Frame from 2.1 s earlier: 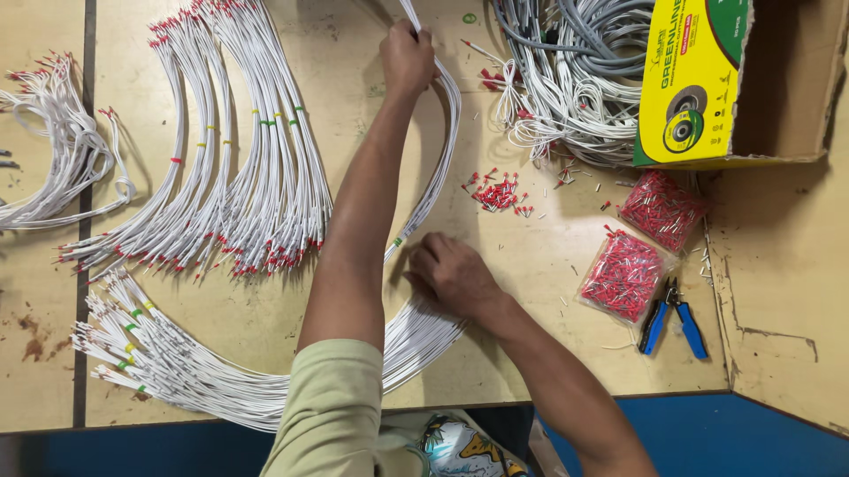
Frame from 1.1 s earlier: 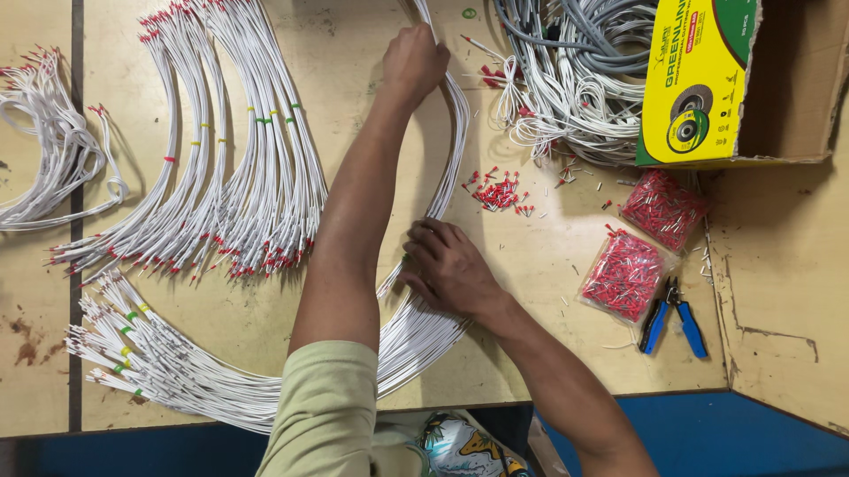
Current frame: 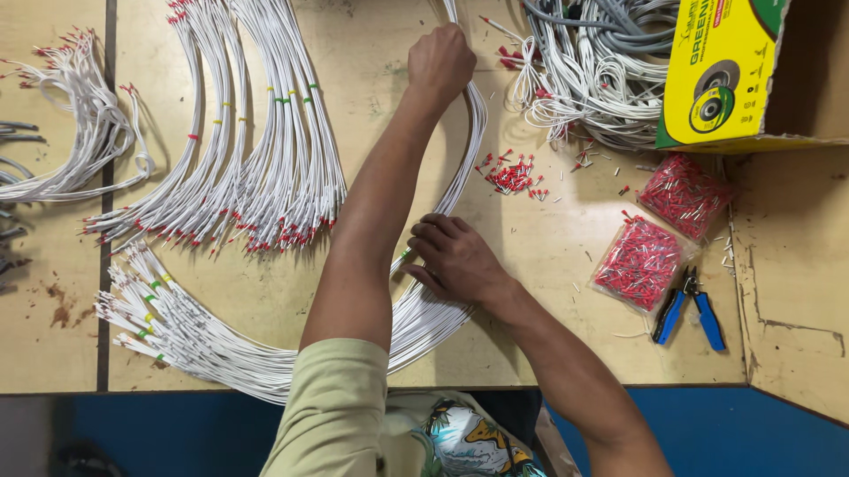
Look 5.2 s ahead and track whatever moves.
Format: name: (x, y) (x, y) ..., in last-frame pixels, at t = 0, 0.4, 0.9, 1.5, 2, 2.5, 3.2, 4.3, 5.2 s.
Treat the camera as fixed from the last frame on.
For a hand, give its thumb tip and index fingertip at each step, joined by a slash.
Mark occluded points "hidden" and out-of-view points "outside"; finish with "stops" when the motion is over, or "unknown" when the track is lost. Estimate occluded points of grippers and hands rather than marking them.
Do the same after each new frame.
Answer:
thin white wire bundle with green tape and red tips: (475, 138) (476, 139) (472, 121) stops
left hand: (461, 42)/(456, 43) (463, 44)/(456, 44) (469, 57)/(443, 60) (485, 299)/(469, 293) (493, 318)/(479, 309) (492, 306)/(489, 297) (487, 311)/(484, 301) (493, 306)/(492, 297) (490, 307)/(490, 298)
right hand: (407, 269)/(412, 244) (405, 268)/(411, 244) (418, 261)/(417, 230) (508, 168)/(504, 179) (505, 182)/(500, 196) (502, 185)/(500, 198) (494, 192)/(493, 202) stops

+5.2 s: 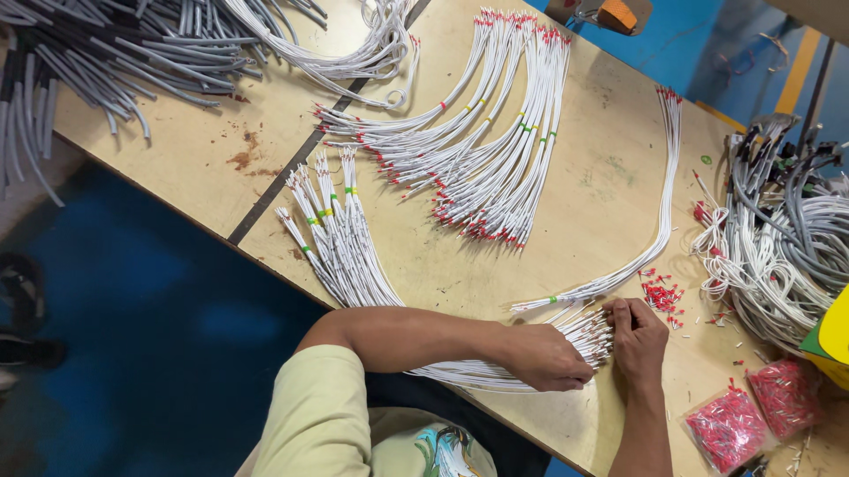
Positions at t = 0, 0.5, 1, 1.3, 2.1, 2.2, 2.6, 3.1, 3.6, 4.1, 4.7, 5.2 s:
loose, looped white wire bundle with red tips: (365, 61) (365, 61) (365, 61) (365, 61) (365, 61) (365, 61) (359, 63) (359, 60) (353, 65) (353, 66) (351, 71) (351, 73)
left hand: (575, 390)/(573, 382) (576, 390)/(575, 382) (573, 388)/(571, 380) (572, 390)/(568, 381) (555, 278)/(554, 277) (508, 203)/(512, 204) (410, 63)/(392, 40) (418, 71)/(404, 68) (405, 8)/(394, 20) (400, 1)/(381, 13) (411, 37)/outside (407, 37)/(365, 3)

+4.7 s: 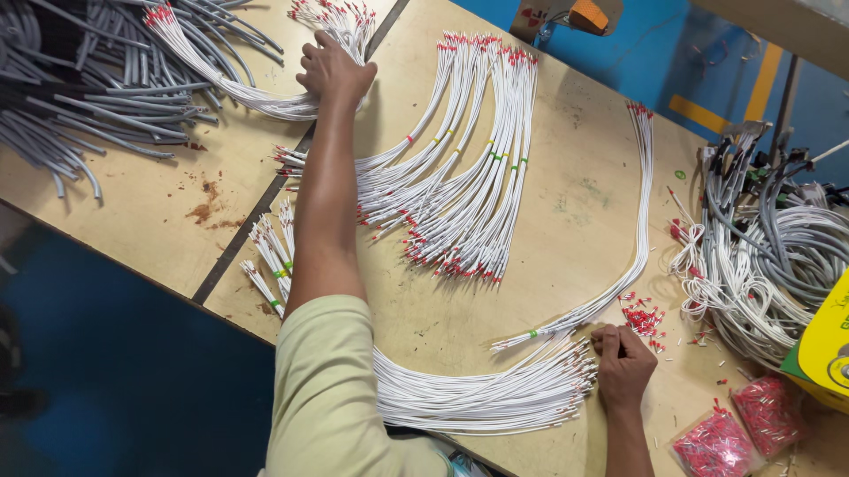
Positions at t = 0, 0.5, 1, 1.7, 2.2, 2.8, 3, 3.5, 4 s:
loose, looped white wire bundle with red tips: (313, 105) (313, 107) (308, 109) (302, 121) (313, 119) (317, 120) (321, 119) (313, 121) (309, 123)
left hand: (373, 66)/(312, 30) (368, 66)/(322, 34) (360, 48)/(325, 30) (350, 59)/(310, 33) (371, 75)/(327, 32) (367, 91)/(331, 50) (365, 91)/(332, 49) (362, 87)/(329, 49) (354, 84)/(323, 49)

